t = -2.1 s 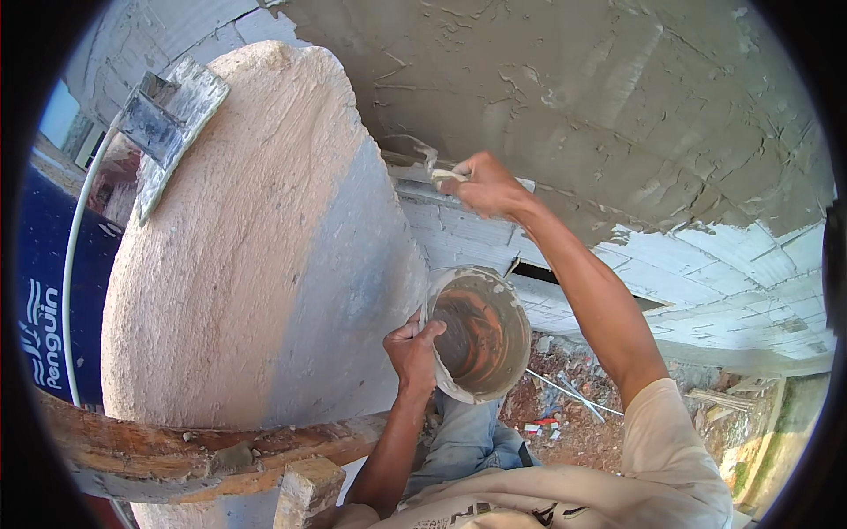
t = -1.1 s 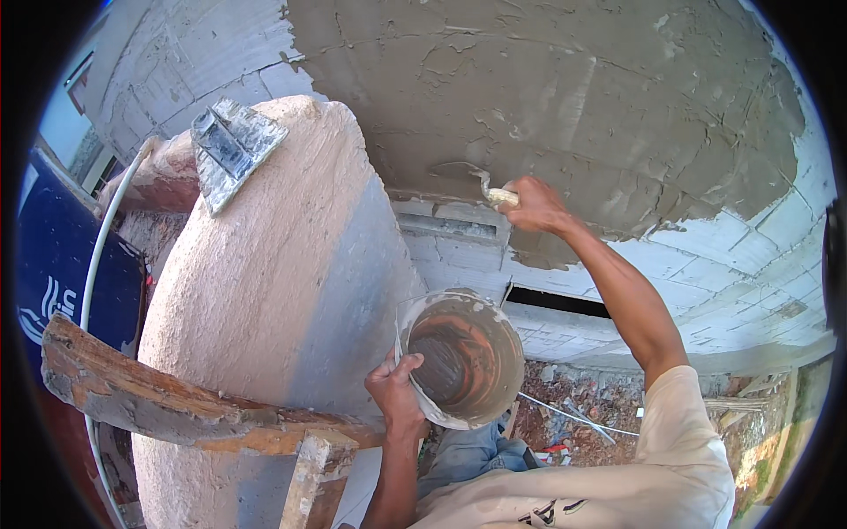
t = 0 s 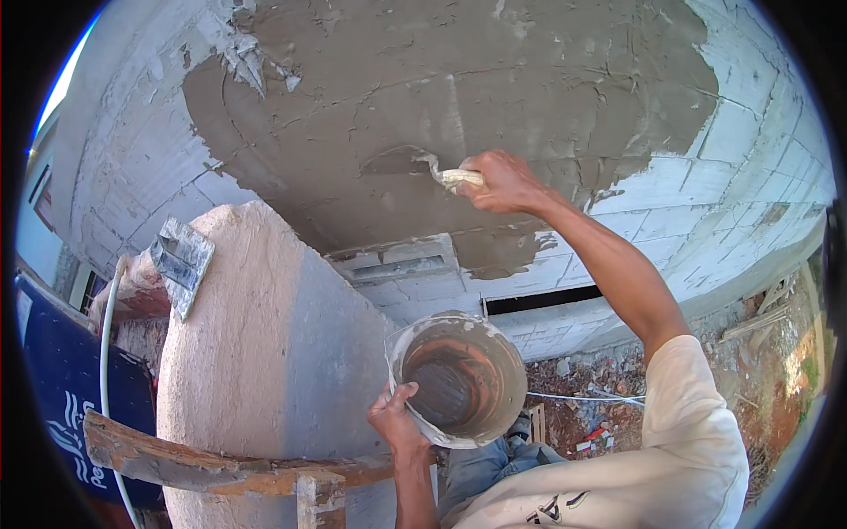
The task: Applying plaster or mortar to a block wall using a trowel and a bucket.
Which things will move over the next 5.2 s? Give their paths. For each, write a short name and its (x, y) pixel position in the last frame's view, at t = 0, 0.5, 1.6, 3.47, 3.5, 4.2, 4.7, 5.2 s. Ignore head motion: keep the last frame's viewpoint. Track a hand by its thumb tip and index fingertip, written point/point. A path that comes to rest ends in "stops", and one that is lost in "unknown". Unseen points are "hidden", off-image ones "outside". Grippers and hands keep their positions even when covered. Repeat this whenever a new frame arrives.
mortar-coated orange bucket: (457, 380) (439, 362) (461, 307) (511, 331) (512, 334) (492, 305) (498, 309) (506, 320)
pointed trowel with wooden handle: (426, 164) (591, 228) (546, 401) (592, 353) (595, 352) (527, 407) (564, 386) (569, 368)
left hand: (412, 384)/(409, 371) (392, 366)/(388, 357) (424, 321)/(426, 315) (460, 331)/(475, 311) (460, 331)/(476, 311) (442, 314)/(437, 300) (455, 324)/(461, 321) (473, 342)/(475, 331)
right hand: (471, 184)/(474, 177) (613, 245)/(597, 258) (557, 432)/(561, 404) (586, 395)/(592, 370) (591, 391)/(597, 368) (542, 435)/(550, 413) (576, 424)/(582, 401) (587, 399)/(594, 384)

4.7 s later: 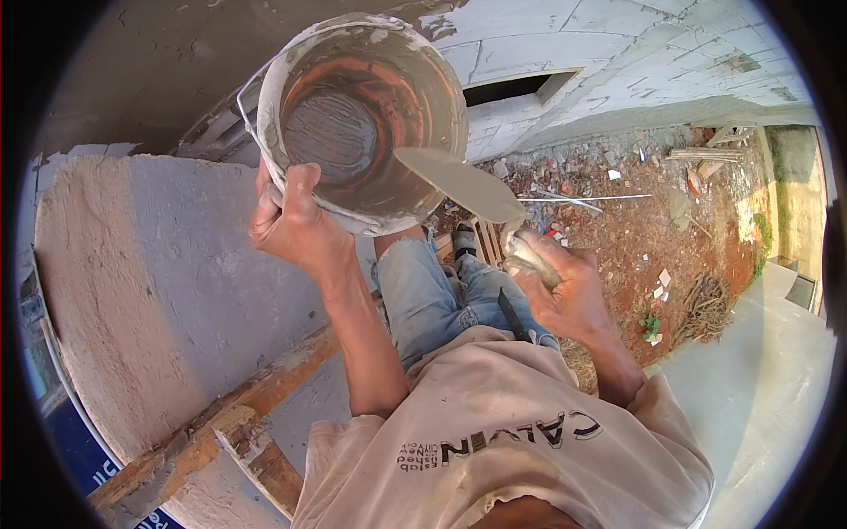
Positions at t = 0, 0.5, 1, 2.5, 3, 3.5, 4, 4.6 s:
mortar-coated orange bucket: (361, 124) (373, 138) (363, 133) (362, 246) (366, 250) (363, 247) stops
pointed trowel with wooden handle: (492, 212) (497, 185) (469, 213) (399, 48) (396, 28) (395, 44) (401, 68) (427, 12)
left hand: (305, 167)/(309, 160) (332, 185)/(328, 168) (304, 162)/(303, 155) (303, 284)/(302, 269) (319, 285)/(322, 282) (318, 280)/(314, 263) (320, 276)/(320, 271) (311, 271)/(307, 254)
right hand: (520, 264)/(521, 230) (529, 226)/(535, 204) (492, 266)/(497, 227) (418, 61)/(422, 50) (416, 39)/(413, 25) (416, 49)/(423, 36) (424, 68)/(429, 57) (441, 31)/(445, 25)

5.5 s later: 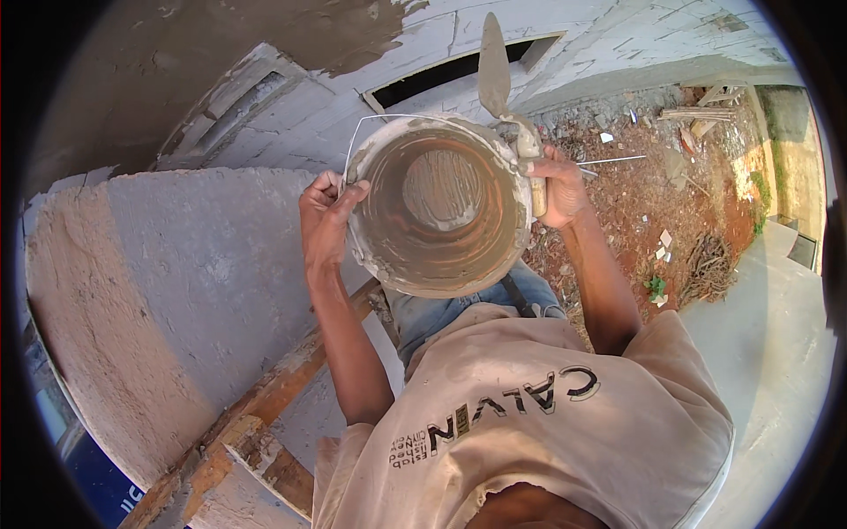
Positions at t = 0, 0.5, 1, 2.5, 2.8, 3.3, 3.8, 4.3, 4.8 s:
mortar-coated orange bucket: (439, 205) (474, 188) (494, 153) (355, 141) (364, 148) (372, 144) (370, 141) (389, 143) (397, 152)
pointed trowel with wooden handle: (507, 112) (566, 137) (583, 156) (495, 164) (511, 152) (424, 220) (444, 205) (412, 202) (432, 149)
left hand: (365, 180)/(358, 183) (404, 129)/(412, 131) (452, 201)/(449, 201) (276, 182)/(294, 176) (287, 185)/(308, 193) (325, 176)/(335, 209) (312, 173)/(327, 217) (325, 174)/(338, 214) (321, 169)/(337, 210)
right hand: (529, 163)/(508, 144) (555, 167)/(550, 152) (563, 167)/(561, 149) (506, 214)/(506, 182) (520, 200)/(523, 169) (465, 277)/(459, 255) (493, 252)/(480, 218) (459, 236)/(445, 210) (491, 185)/(487, 165)

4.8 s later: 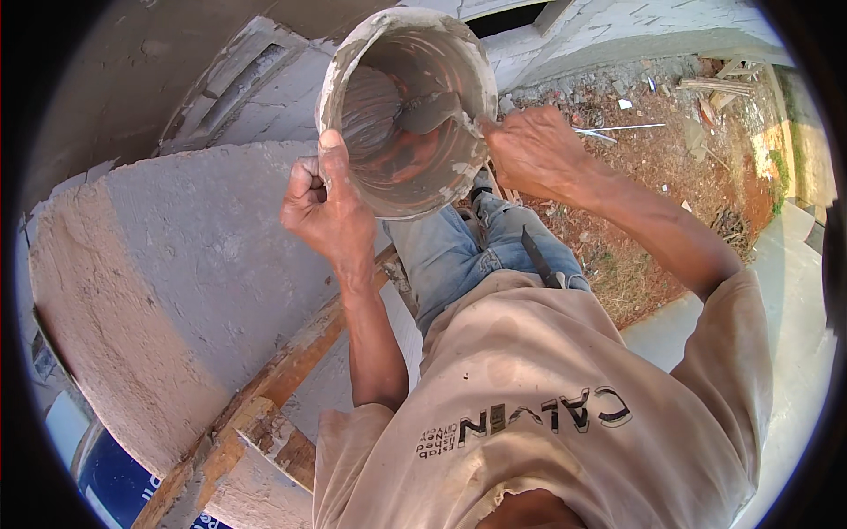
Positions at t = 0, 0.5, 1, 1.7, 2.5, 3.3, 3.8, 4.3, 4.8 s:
mortar-coated orange bucket: (405, 114) (410, 131) (408, 130) (383, 126) (390, 80) (321, 165) stops
pointed trowel with wooden handle: (443, 111) (409, 95) (464, 102) (483, 120) (388, 117) (376, 32) (356, 2) (362, 10) (390, 17)
left hand: (323, 136)/(343, 178) (335, 113)/(341, 163) (320, 132)/(339, 151) (301, 137)/(316, 169) (312, 138)/(345, 156) (271, 222)/(295, 219) (280, 223)/(303, 229) (288, 212)/(311, 224) (284, 209)/(309, 230)
right hand: (509, 147)/(503, 126) (490, 93)/(474, 68) (535, 117)/(522, 90) (541, 144)/(542, 115) (430, 176)/(434, 161) (411, 40)/(419, 29) outside (385, 0)/outside (408, 24)/(419, 13)

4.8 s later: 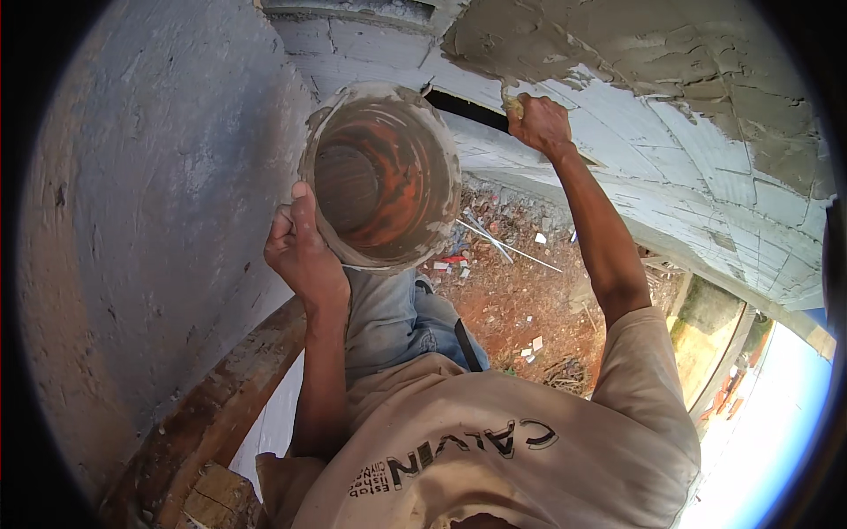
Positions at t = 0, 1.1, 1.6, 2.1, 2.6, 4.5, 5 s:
mortar-coated orange bucket: (380, 177) (389, 178) (380, 181) (374, 178) (378, 182) (503, 284) (519, 294)
pointed trowel with wooden handle: (503, 85) (521, 78) (549, 51) (520, 69) (547, 79) (560, 300) (558, 325)
left hand: (298, 182)/(310, 229) (303, 178)/(317, 217) (296, 181)/(310, 222) (285, 183)/(308, 206) (288, 181)/(307, 186) (391, 290)/(388, 307) (279, 310)/(283, 308)
right hand: (512, 105)/(522, 103) (535, 96)/(549, 96) (561, 77)/(564, 70) (539, 89)/(552, 81) (566, 99)/(575, 96) (547, 291)/(545, 282) (540, 309)/(536, 310)

